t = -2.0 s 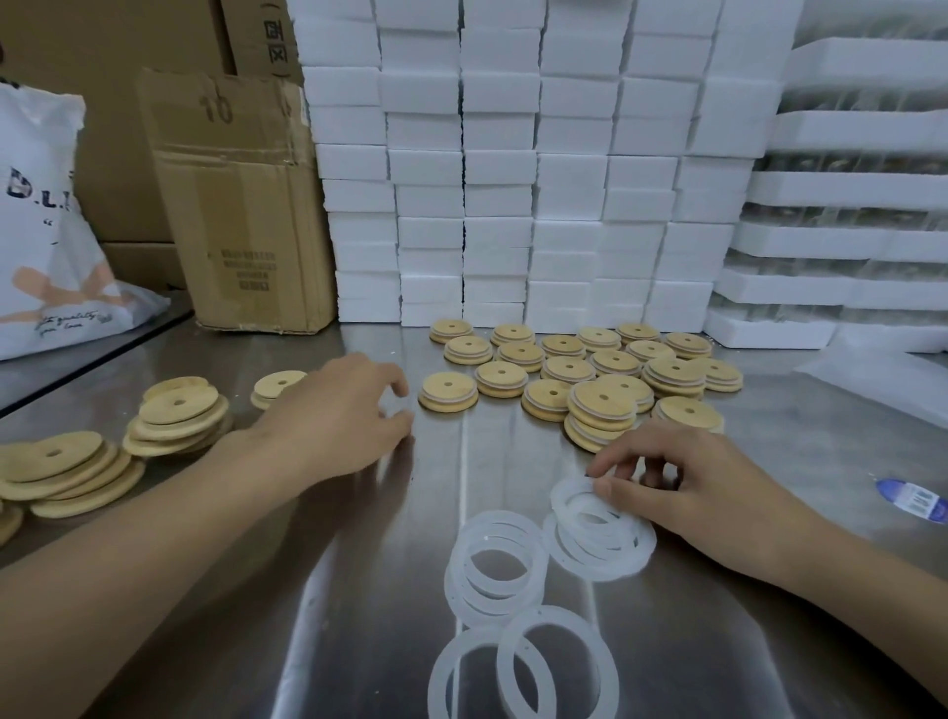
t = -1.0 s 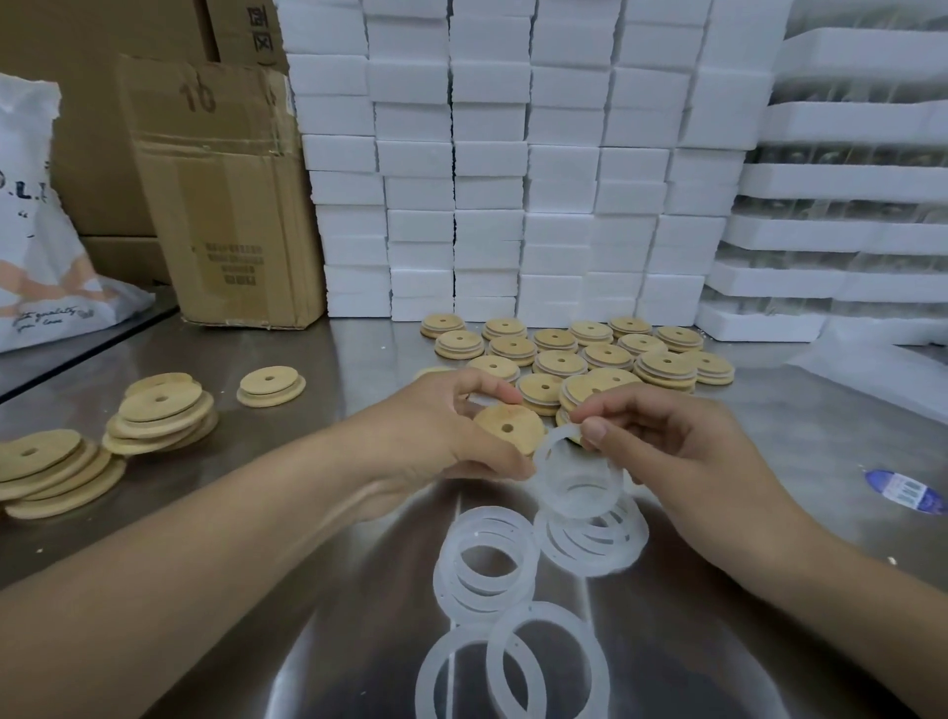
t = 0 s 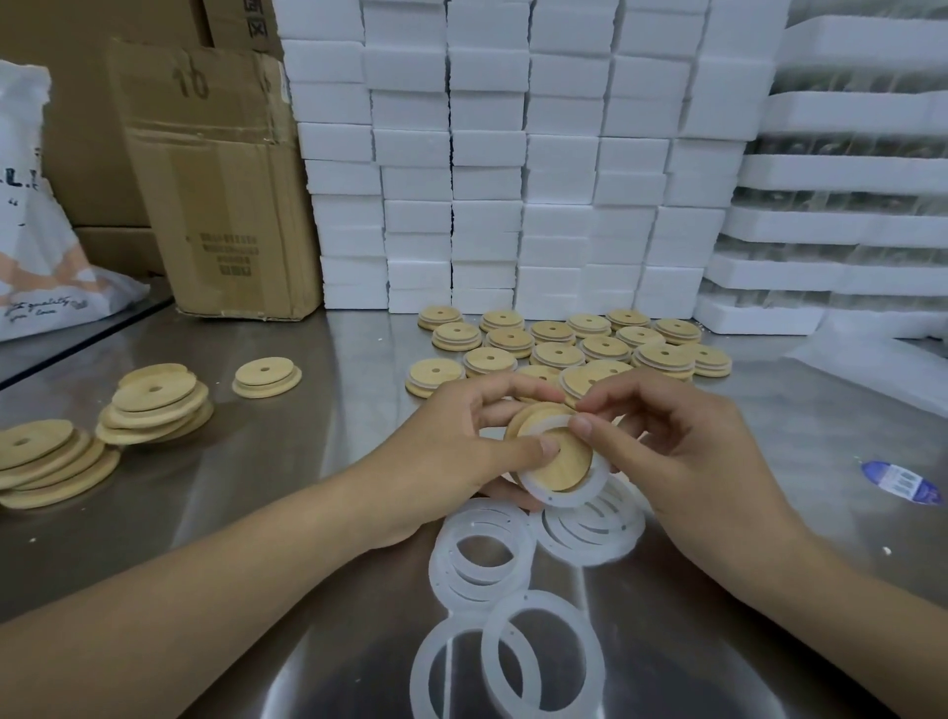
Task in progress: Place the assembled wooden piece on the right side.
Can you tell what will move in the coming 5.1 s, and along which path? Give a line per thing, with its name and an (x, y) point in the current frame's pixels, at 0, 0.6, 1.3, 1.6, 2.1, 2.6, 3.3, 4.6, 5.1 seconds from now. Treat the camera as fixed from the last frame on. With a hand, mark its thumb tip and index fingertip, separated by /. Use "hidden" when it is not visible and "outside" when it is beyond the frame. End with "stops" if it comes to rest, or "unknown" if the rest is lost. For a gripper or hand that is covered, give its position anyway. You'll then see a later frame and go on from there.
round wooden lid with hole: (551, 448) (561, 455) (563, 457) (560, 452) (543, 427) (535, 412) (520, 356) (571, 413) (567, 426)
translucent plastic ring: (563, 460) (564, 452) (566, 449) (563, 445) (544, 420) (538, 406) (523, 359) (571, 412) (566, 425)
left hand: (552, 445)/(560, 401) (545, 429)/(562, 402) (538, 417)/(566, 410) (551, 437)/(559, 403) (534, 417)/(536, 388) (528, 406)/(531, 375) (506, 351)/(505, 322) (520, 399)/(522, 406) (518, 418)/(515, 421)
right hand: (576, 425)/(582, 418) (583, 415)/(591, 417) (584, 413)/(586, 420) (584, 415)/(589, 422) (583, 419)/(586, 441) (570, 423)/(578, 447) (540, 477)/(554, 491) (589, 436)/(599, 422) (581, 446)/(593, 434)

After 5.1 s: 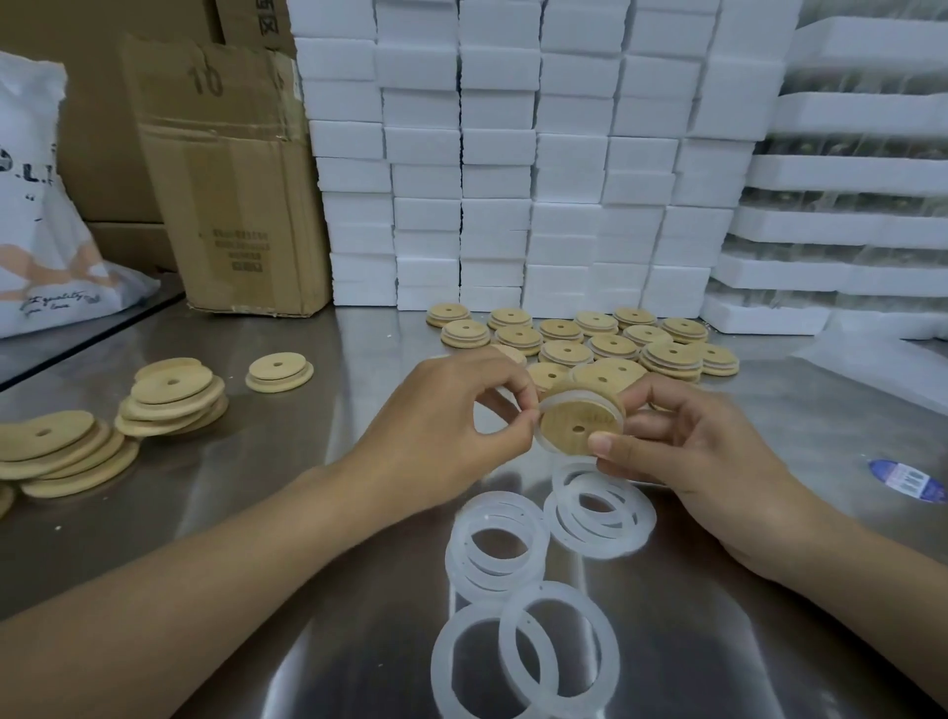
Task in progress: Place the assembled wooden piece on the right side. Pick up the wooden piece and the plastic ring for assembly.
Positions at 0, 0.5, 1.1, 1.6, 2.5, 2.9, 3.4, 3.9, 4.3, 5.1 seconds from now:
round wooden lid with hole: (579, 422) (579, 420) (587, 407) (590, 404) (634, 404) (595, 337) stops
translucent plastic ring: (578, 421) (578, 419) (584, 407) (589, 406) (635, 406) (595, 338) stops
round wooden lid with hole: (279, 371) (279, 371) (279, 371) (279, 371) (279, 371) (279, 371) (332, 374) (386, 376) (413, 398) (525, 401)
translucent plastic ring: hidden hidden hidden hidden hidden (610, 490) (610, 490) (610, 490) (610, 500) (588, 455)
left hand: (531, 413)/(529, 416) (532, 406)/(529, 409) (544, 420)/(539, 430) (560, 444)/(559, 449) (535, 408)/(531, 405) (525, 404)/(526, 406) (379, 371)/(355, 341) (423, 385)/(406, 350) (443, 404)/(431, 363) (556, 400)/(522, 355)
right hand: (594, 442)/(605, 430) (592, 439)/(607, 430) (603, 429)/(614, 417) (603, 427)/(613, 421) (610, 405)/(633, 366) (656, 410)/(654, 383) (621, 434)/(617, 442) (620, 433)/(615, 441) (603, 465)/(612, 463) (608, 418)/(608, 430)

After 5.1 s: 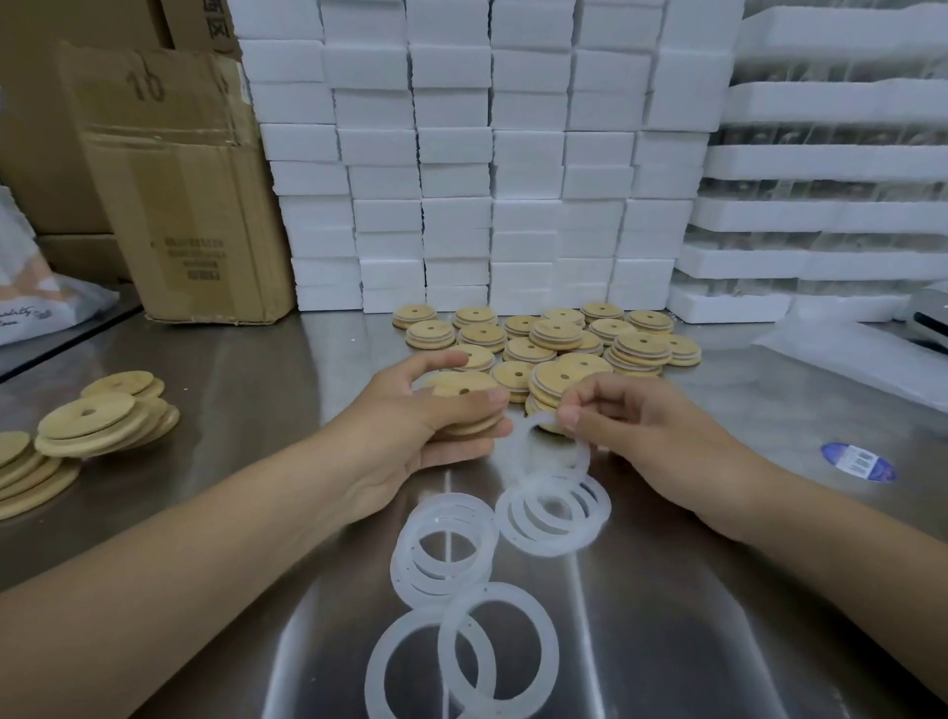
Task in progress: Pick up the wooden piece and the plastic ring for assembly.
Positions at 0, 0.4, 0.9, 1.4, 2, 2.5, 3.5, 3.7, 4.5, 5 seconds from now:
round wooden lid with hole: (465, 402) (471, 424) (508, 432) (511, 431) (505, 418) (492, 399) (487, 429) (484, 419) (500, 436) (498, 434)
translucent plastic ring: (542, 452) (531, 404) (520, 428) (524, 416) (522, 400) (507, 387) (499, 426) (496, 416) (510, 432) (508, 427)
left hand: (502, 399)/(476, 354) (488, 376)/(508, 371) (526, 432)/(536, 389) (518, 405)/(540, 372) (509, 390)/(530, 360) (491, 386)/(506, 367) (507, 414)/(506, 380) (498, 401)/(497, 372) (507, 421)/(510, 382) (504, 415)/(508, 384)
right hand: (559, 415)/(560, 427) (557, 375)/(553, 388) (545, 391)/(543, 392) (552, 383)/(544, 387) (564, 376)/(551, 377) (541, 398)/(542, 410) (531, 406)/(533, 417) (531, 406)/(533, 422) (541, 402)/(536, 412) (543, 395)/(536, 413)

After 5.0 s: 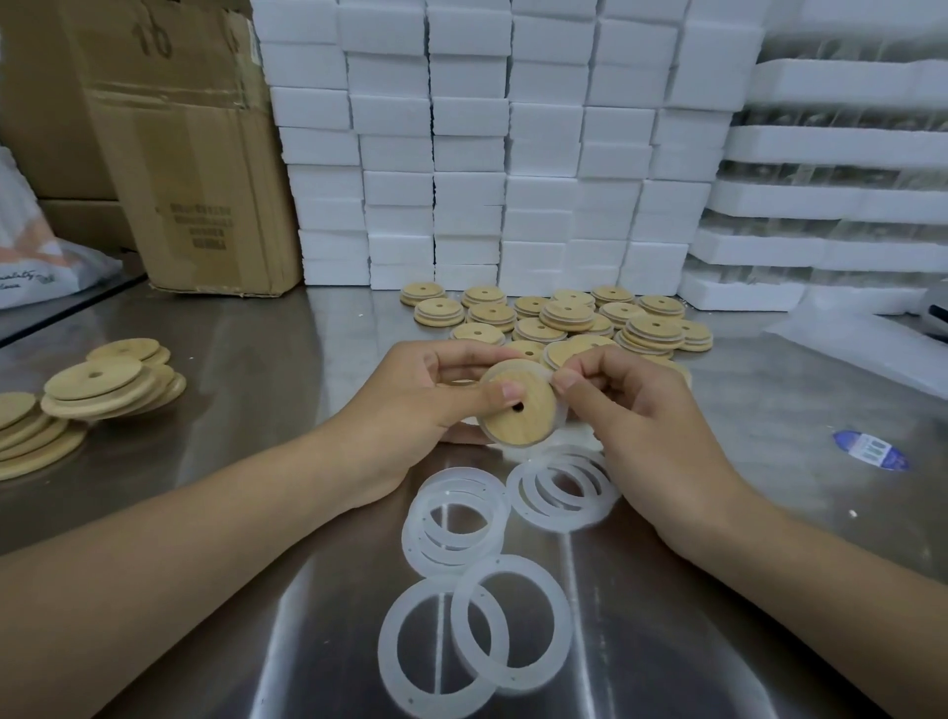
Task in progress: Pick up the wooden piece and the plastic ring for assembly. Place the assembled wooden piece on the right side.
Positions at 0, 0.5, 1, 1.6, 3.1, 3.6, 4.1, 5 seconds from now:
round wooden lid with hole: (518, 403) (515, 403) (508, 387) (518, 382) (530, 376) (582, 333) (614, 341) (607, 341)
translucent plastic ring: (521, 403) (518, 403) (510, 385) (519, 380) (530, 380) (584, 336) (614, 343) (607, 342)
round wooden lid with hole: (95, 383) (95, 383) (95, 383) (95, 383) (95, 383) (95, 383) (95, 383) (306, 351)
left hand: (518, 391)/(522, 360) (512, 388)/(518, 360) (513, 390)/(505, 358) (511, 402)/(497, 365) (499, 353)/(513, 335) (490, 349)/(513, 329) (452, 335)/(472, 338) (358, 391)/(348, 369)
right hand: (558, 372)/(551, 389) (562, 372)/(554, 390) (537, 408)/(553, 382) (545, 407)/(561, 389) (522, 417)/(548, 335) (566, 358)/(607, 302) (614, 383)/(618, 355) (601, 403)/(599, 389)

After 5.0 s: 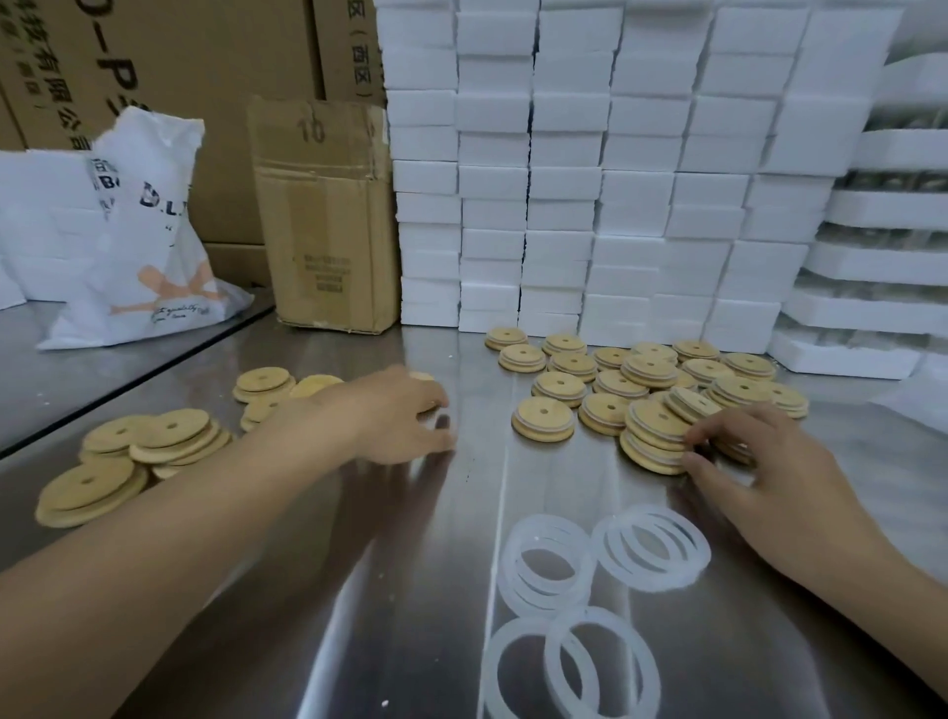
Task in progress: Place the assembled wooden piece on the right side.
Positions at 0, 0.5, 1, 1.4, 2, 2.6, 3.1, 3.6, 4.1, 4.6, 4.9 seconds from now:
round wooden lid with hole: (419, 396) (448, 413) (510, 416) (586, 433) (604, 455) (644, 483) (644, 484) (638, 480) (626, 474) (623, 467) (613, 462)
translucent plastic ring: (665, 538) (665, 538) (665, 538) (672, 548) (620, 484) (634, 471) (637, 470) (632, 465) (617, 455) (617, 449) (610, 442)
left hand: (453, 431)/(442, 408) (465, 407)/(467, 381) (514, 425)/(525, 384) (609, 411)/(603, 406) (612, 400)/(638, 419) (645, 480)/(670, 446) (647, 481)/(672, 441) (634, 450)/(671, 421) (613, 424)/(654, 418) (608, 421)/(647, 415) (599, 416)/(637, 415)
right hand: (686, 465)/(684, 451) (685, 467)/(684, 451) (659, 494)/(649, 502) (648, 516)/(655, 521) (635, 454)/(634, 447) (658, 437)/(661, 426) (662, 436)/(653, 422) (662, 438)/(655, 421) (655, 443)/(659, 426) (657, 440)/(661, 427) (649, 445)/(665, 430)

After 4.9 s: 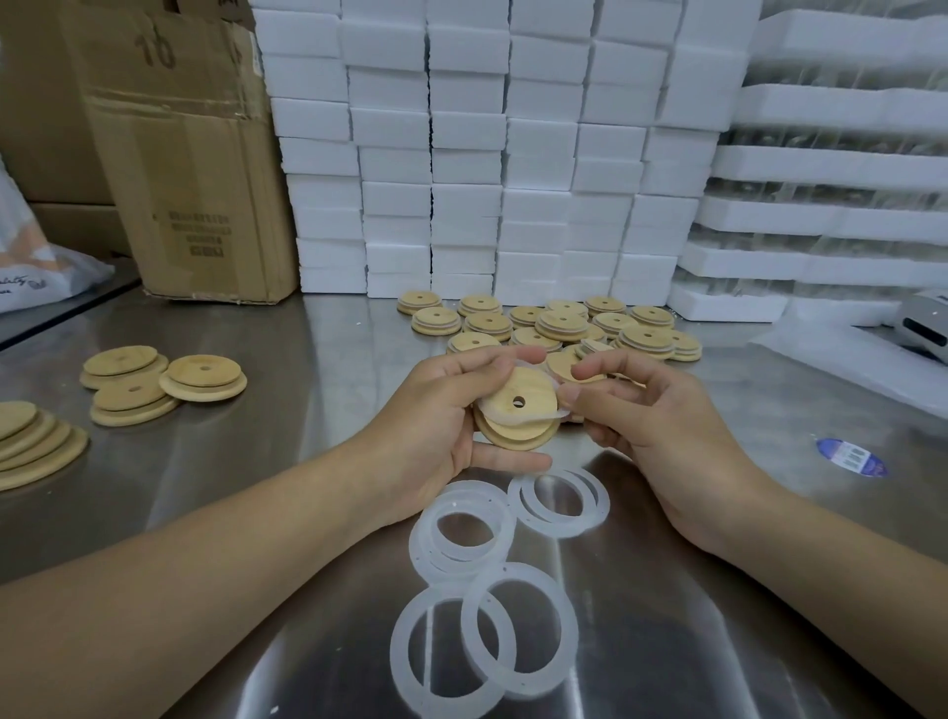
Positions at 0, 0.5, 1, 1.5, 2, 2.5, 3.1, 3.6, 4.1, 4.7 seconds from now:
round wooden lid with hole: (518, 406) (518, 403) (513, 392) (513, 391) (533, 380) (552, 371) stops
translucent plastic ring: (523, 394) (520, 398) (516, 386) (514, 393) (534, 380) (551, 373) stops
left hand: (511, 368)/(549, 364) (509, 366)/(547, 359) (520, 371)/(533, 345) (518, 368)/(529, 346) (525, 357)/(525, 331) (516, 364)/(511, 357) (514, 383)/(515, 389) (503, 386)/(509, 387) (525, 397)/(520, 403) (526, 394)/(514, 395)
right hand: (561, 393)/(576, 377) (552, 404)/(564, 399) (554, 402)/(559, 408) (541, 428)/(547, 442) (549, 414)/(549, 421) (557, 408)/(561, 400) (585, 390)/(570, 377) (572, 398)/(563, 383) (587, 387)/(571, 383) (577, 375)/(565, 380)

